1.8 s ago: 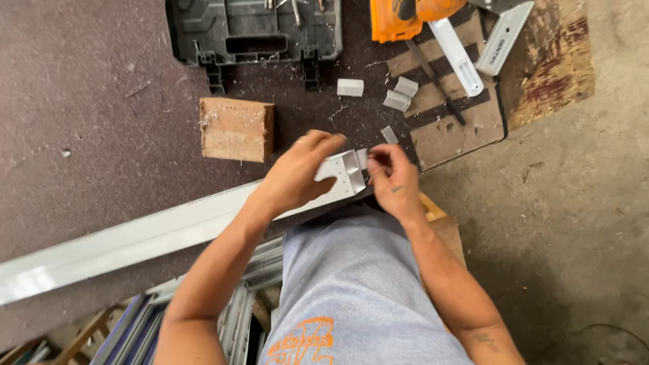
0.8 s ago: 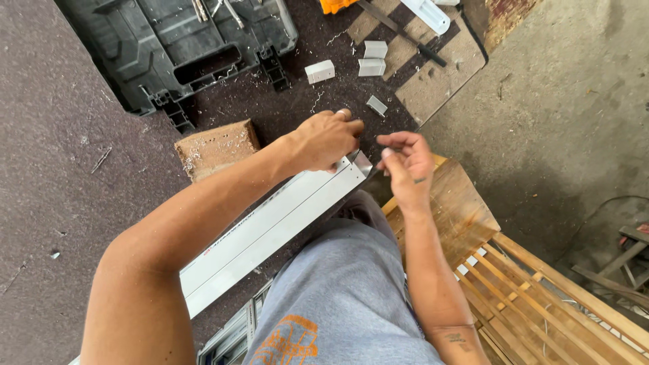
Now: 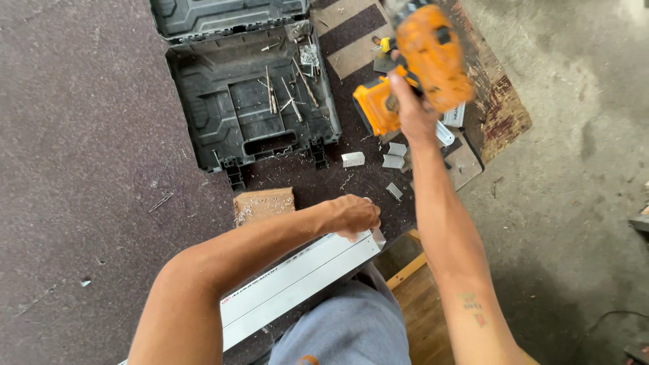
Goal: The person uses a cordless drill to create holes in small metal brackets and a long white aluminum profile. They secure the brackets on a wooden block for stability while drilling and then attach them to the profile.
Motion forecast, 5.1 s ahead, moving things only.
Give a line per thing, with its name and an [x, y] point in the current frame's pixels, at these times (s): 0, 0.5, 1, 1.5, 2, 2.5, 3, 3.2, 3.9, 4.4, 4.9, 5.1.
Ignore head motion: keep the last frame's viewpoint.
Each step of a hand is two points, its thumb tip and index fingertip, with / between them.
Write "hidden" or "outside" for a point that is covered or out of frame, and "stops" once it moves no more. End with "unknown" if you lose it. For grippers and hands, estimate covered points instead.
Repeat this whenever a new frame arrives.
orange cordless drill: [424, 63] [514, 267] [508, 318] [467, 297] [456, 279] [440, 284] [443, 282] [444, 281] [492, 285] [463, 262] [444, 255] [435, 262]
small metal angle bracket: [373, 229] [391, 223] [400, 226] [401, 227] [401, 227] [404, 226] [404, 225] [404, 224] [401, 220] hidden hidden hidden
left hand: [354, 241]/[369, 229] [365, 233]/[387, 226] [377, 237]/[392, 225] [373, 238]/[389, 227] [375, 238]/[393, 228] [379, 238]/[394, 228] [380, 238]/[394, 228] [380, 238]/[394, 228] [378, 234]/[398, 221] [384, 234]/[404, 222] [382, 232]/[403, 221] [383, 228]/[405, 220]
right hand: [394, 77]/[408, 53] [502, 296]/[515, 252] [508, 346]/[509, 319] [474, 329]/[474, 304] [471, 321]/[473, 289] [474, 311]/[472, 271] [472, 310]/[477, 269] [474, 311]/[475, 267] [520, 331]/[517, 281] [492, 308]/[494, 265] [477, 293]/[477, 253] [476, 294]/[475, 250]

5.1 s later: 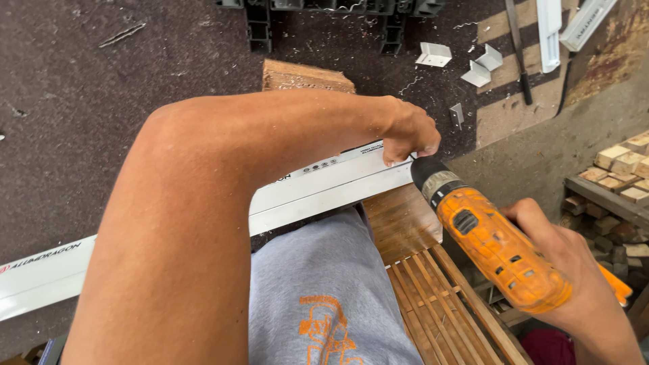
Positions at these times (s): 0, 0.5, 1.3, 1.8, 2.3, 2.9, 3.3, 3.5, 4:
orange cordless drill: [483, 233] [498, 226] [498, 219] [534, 292] [548, 287] [535, 201] [488, 154] [506, 143] [517, 164]
small metal angle bracket: hidden hidden hidden [417, 143] [381, 129] [319, 104] [321, 98] [320, 96] hidden
left hand: [388, 162]/[413, 160] [389, 161]/[414, 159] [391, 158]/[415, 155] [385, 155]/[414, 145] [471, 89]/[462, 94] [313, 108]/[311, 101] [316, 104]/[314, 97] [309, 98]/[313, 93] [319, 93]/[321, 88]
right hand: [489, 264]/[504, 223] [495, 261]/[517, 224] [492, 256]/[509, 220] [536, 320]/[552, 281] [523, 304]/[550, 281] [506, 237]/[518, 201] [473, 196]/[467, 164] [497, 186]/[488, 150] [515, 179]/[533, 121]

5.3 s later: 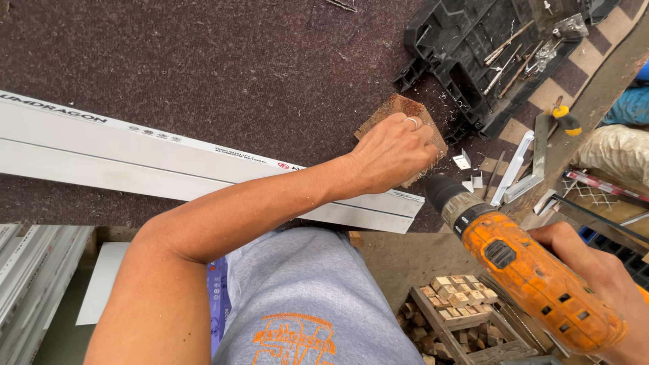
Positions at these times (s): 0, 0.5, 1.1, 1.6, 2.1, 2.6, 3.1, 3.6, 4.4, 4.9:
orange cordless drill: [517, 266] [522, 259] [526, 251] [521, 247] [592, 308] [559, 274] [543, 255] [547, 242] [526, 257] [524, 257]
left hand: [412, 157]/[415, 157] [419, 154]/[419, 154] [419, 152]/[419, 152] [418, 150]/[427, 147] [413, 144]/[420, 142] [419, 153]/[431, 151] [412, 168]/[416, 162] [412, 166]/[416, 163] [411, 161]/[412, 164] [411, 159]/[410, 166]
right hand: [521, 287]/[530, 246] [528, 291]/[527, 246] [521, 278]/[529, 246] [522, 271]/[532, 236] [538, 299]/[548, 260] [549, 309]/[566, 270] [531, 290]/[548, 260] [529, 275]/[542, 250] [527, 266]/[538, 238] [521, 270]/[538, 239]

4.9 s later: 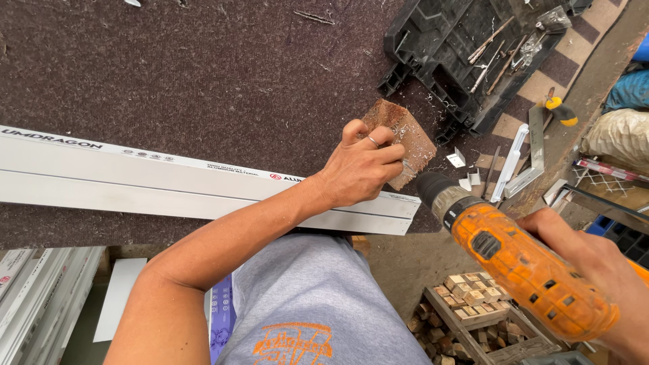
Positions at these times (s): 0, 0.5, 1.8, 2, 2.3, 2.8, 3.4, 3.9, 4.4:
orange cordless drill: [507, 259] [509, 250] [505, 236] [503, 236] [506, 223] [595, 265] [516, 172] [490, 116] hidden
left hand: [390, 169]/[389, 175] [388, 168]/[391, 173] [384, 166]/[385, 172] [385, 167]/[387, 171] [383, 163]/[386, 167] [379, 165]/[383, 158] [375, 196]/[382, 196] [385, 209]/[388, 196] [507, 117]/[483, 123]
right hand: [504, 272]/[519, 240] [508, 271]/[520, 235] [503, 269]/[514, 232] [501, 269]/[512, 233] [504, 264]/[510, 233] [545, 280]/[581, 260] [502, 160]/[512, 158] [446, 138]/[481, 136] [496, 168]/[519, 165]

